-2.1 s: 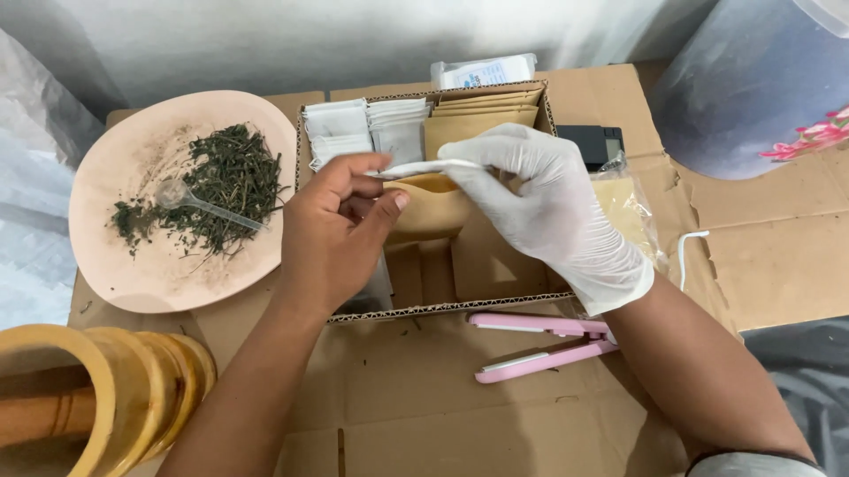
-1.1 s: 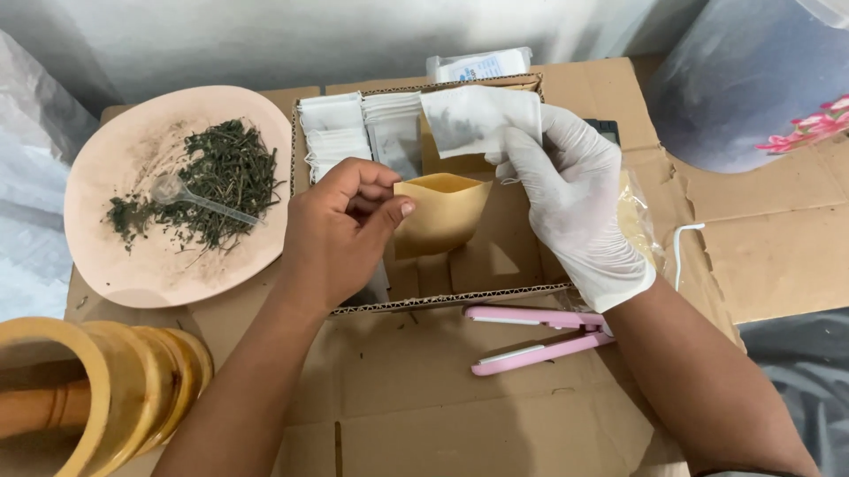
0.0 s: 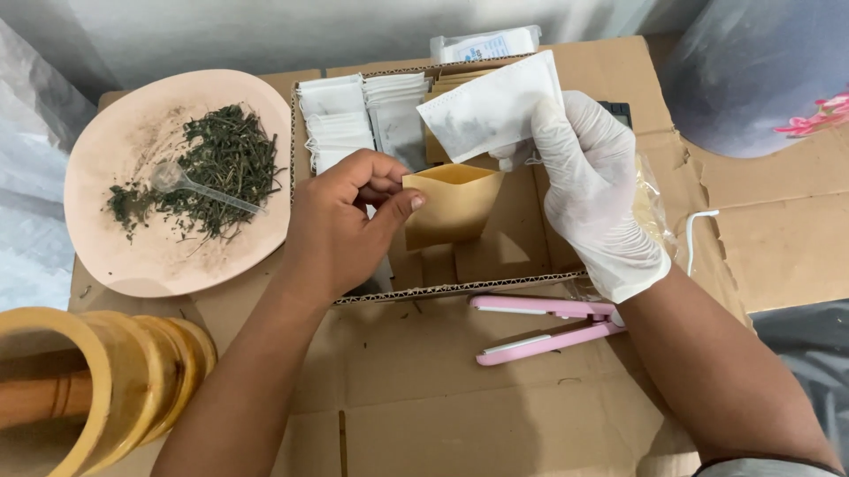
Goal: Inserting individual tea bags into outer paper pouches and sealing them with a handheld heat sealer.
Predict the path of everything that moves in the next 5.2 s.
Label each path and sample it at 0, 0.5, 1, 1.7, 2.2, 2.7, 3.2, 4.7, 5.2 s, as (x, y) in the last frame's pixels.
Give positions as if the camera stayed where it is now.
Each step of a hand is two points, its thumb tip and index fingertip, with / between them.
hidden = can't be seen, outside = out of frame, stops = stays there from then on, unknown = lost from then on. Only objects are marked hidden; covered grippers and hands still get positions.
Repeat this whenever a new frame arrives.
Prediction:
white tea bag: (488, 107) (492, 108) (487, 111) (483, 114) (477, 118) (474, 120) (471, 125) (462, 145) (470, 150)
brown paper pouch: (452, 205) (443, 199) (444, 202) (441, 194) (434, 194) stops
left hand: (415, 190)/(406, 182) (410, 184)/(404, 183) (413, 189)/(405, 187) (404, 179)/(395, 178) (400, 183)/(387, 191) (397, 188)/(378, 198) (398, 198)/(380, 200) (405, 190)/(389, 195) (403, 189)/(391, 196)
right hand: (540, 101)/(515, 123) (547, 103)/(516, 125) (543, 104)/(515, 127) (537, 107)/(511, 127) (530, 109)/(507, 130) (528, 112)/(505, 134) (525, 117)/(505, 134) (496, 130)/(491, 140) (498, 136)/(496, 145)

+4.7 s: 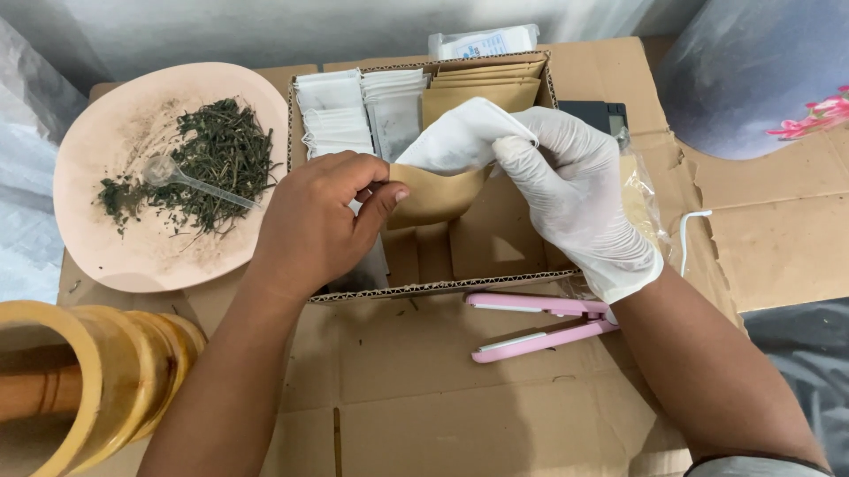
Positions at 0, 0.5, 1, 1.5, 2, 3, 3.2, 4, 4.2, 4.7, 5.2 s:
white tea bag: (462, 140) (469, 146) (475, 140) (475, 146) (464, 154) (459, 163) (466, 151) (460, 158) (457, 162) stops
right hand: (496, 126)/(491, 137) (498, 133)/(496, 141) (489, 130)/(492, 145) (488, 134)/(487, 153) (484, 151)/(482, 164) (469, 165)/(472, 170) (478, 143)/(474, 152) (471, 154)/(470, 162) (466, 163)/(465, 171) (470, 160)/(467, 160) (472, 159)/(472, 158)

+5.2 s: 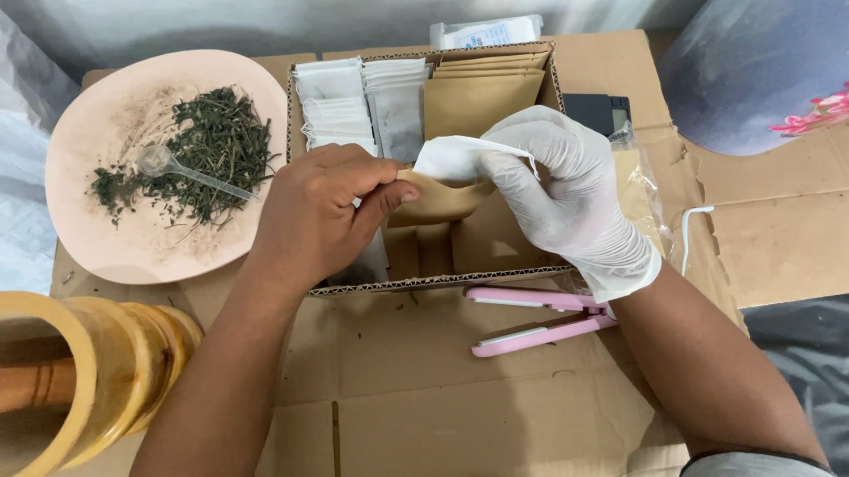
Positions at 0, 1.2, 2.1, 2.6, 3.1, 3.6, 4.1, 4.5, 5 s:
white tea bag: (464, 159) (463, 164) (459, 163) (450, 155) (450, 157) (442, 132) (441, 141) (444, 157) (445, 164)
brown paper pouch: (439, 200) (438, 199) (436, 195) (434, 193) (434, 193) (425, 179) stops
left hand: (409, 184)/(395, 192) (412, 188)/(394, 194) (409, 184)/(393, 190) (399, 177)/(388, 185) (402, 177)/(391, 184) (389, 160)/(374, 181) (396, 169)/(391, 177) (404, 177)/(401, 172) (401, 176)/(403, 179)
right hand: (476, 152)/(476, 151) (487, 159)/(464, 160) (477, 166)/(473, 142) (486, 150)/(474, 157) (488, 150)/(470, 157) (469, 157)/(467, 125) (460, 167)/(457, 157) (471, 161)/(456, 150) (473, 155)/(454, 157)

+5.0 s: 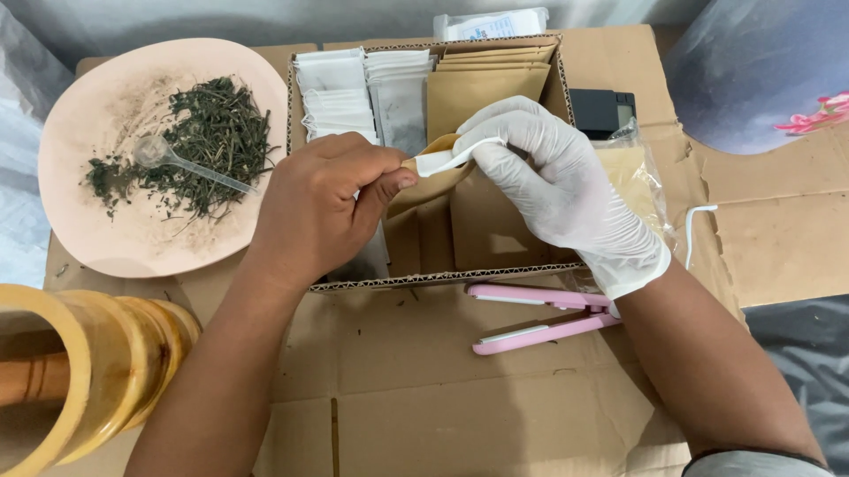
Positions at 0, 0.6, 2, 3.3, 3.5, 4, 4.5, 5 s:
white tea bag: (451, 159) (461, 180) (458, 172) hidden hidden hidden hidden hidden
brown paper pouch: (430, 179) (433, 188) (444, 180) (449, 182) stops
left hand: (405, 170)/(407, 173) (431, 203)/(437, 168) (428, 181)/(420, 172) (440, 193)/(437, 194) (441, 192)/(441, 192) (441, 194)/(439, 186) (441, 187)/(451, 179) (444, 185)/(445, 178)
right hand: (479, 150)/(460, 152) (451, 185)/(442, 180) (465, 175)/(456, 152) (469, 176)/(476, 167) (471, 184)/(471, 178) (455, 181)/(453, 176) (458, 183)/(448, 179) (460, 184)/(456, 181)

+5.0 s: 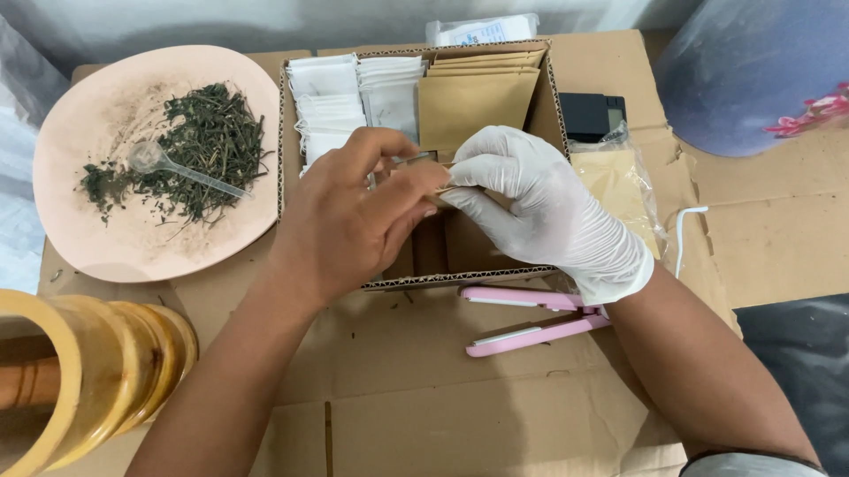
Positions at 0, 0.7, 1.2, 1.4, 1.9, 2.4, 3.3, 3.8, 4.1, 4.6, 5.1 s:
left hand: (433, 188)/(434, 181) (436, 197)/(421, 177) (417, 184)/(413, 180) (412, 180)/(410, 180) (418, 186)/(426, 167) (420, 194)/(422, 174) (404, 173)/(400, 179) (408, 172)/(393, 175) (402, 171)/(389, 170) (393, 164)/(404, 155) (406, 175)/(402, 160)
right hand: (450, 187)/(445, 185) (441, 190)/(437, 183) (442, 189)/(436, 169) (446, 181)/(443, 163) (449, 169)/(444, 147) (455, 167)/(448, 161) (453, 167)/(448, 152) (461, 163)/(454, 156) (460, 161)/(457, 160) (461, 152)/(459, 148) (461, 159)/(460, 147)

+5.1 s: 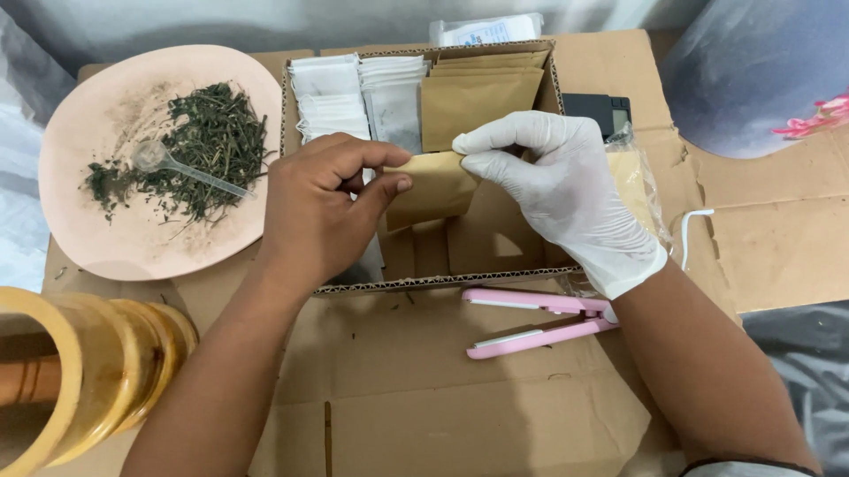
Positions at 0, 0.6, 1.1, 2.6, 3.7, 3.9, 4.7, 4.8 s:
brown paper pouch: (431, 188) (426, 185) (426, 190) (430, 204) (435, 204) stops
left hand: (409, 175)/(404, 160) (400, 170)/(397, 153) (415, 181)/(424, 165) (395, 170)/(402, 177) stops
right hand: (464, 159)/(463, 147) (449, 173)/(457, 149) (453, 175)/(454, 157) (455, 162)/(464, 169) (515, 238)/(530, 220) (575, 328)/(553, 309) (538, 329)/(555, 309) (550, 330)/(548, 304)

